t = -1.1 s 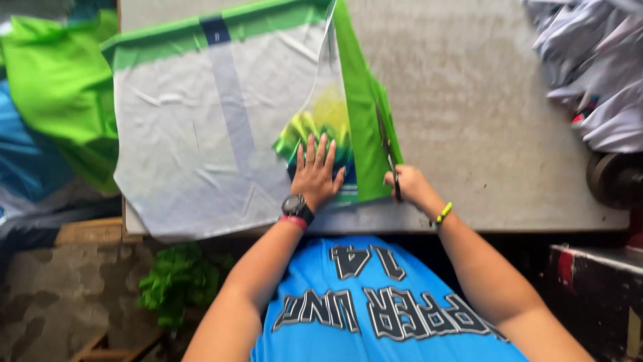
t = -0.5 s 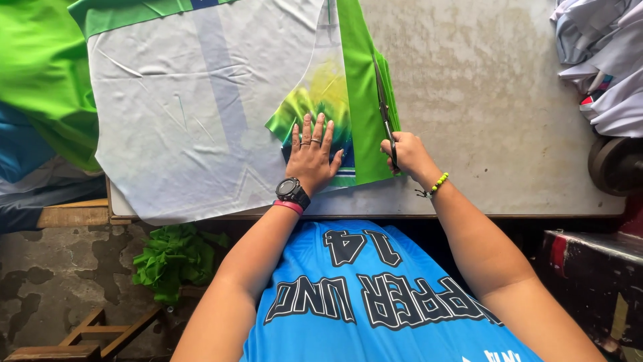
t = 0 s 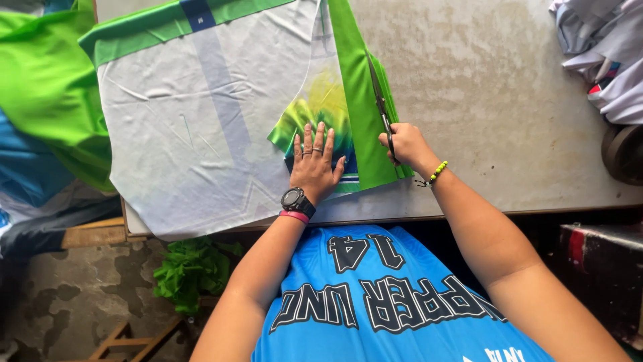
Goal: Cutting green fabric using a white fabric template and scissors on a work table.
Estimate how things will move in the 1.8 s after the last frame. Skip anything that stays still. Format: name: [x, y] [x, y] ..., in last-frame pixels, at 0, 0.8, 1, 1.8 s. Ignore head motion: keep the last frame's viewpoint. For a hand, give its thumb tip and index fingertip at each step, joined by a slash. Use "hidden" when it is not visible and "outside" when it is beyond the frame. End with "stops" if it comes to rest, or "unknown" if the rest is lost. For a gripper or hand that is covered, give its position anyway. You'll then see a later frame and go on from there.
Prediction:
black-handled scissors: [383, 111] [377, 98] [383, 100] [472, 139]
narrow green fabric strip: [391, 106] [391, 106] [391, 106] [415, 132]
left hand: [345, 157]/[333, 129] [344, 158]/[333, 129] [345, 157]/[334, 129] [414, 171]/[421, 169]
right hand: [381, 140]/[387, 147] [372, 127]/[378, 135] [380, 127]/[383, 135] [467, 179]/[480, 165]

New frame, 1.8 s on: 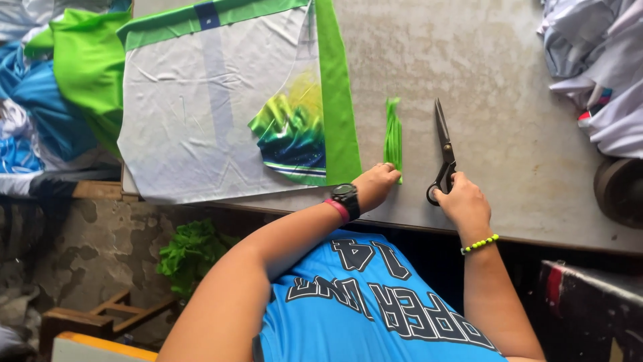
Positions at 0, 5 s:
large loose green fabric: [88, 68] outside
left hand: [388, 180]/[395, 178] [91, 211]/[3, 158]
right hand: [435, 192]/[453, 181] [231, 108]/[242, 68]

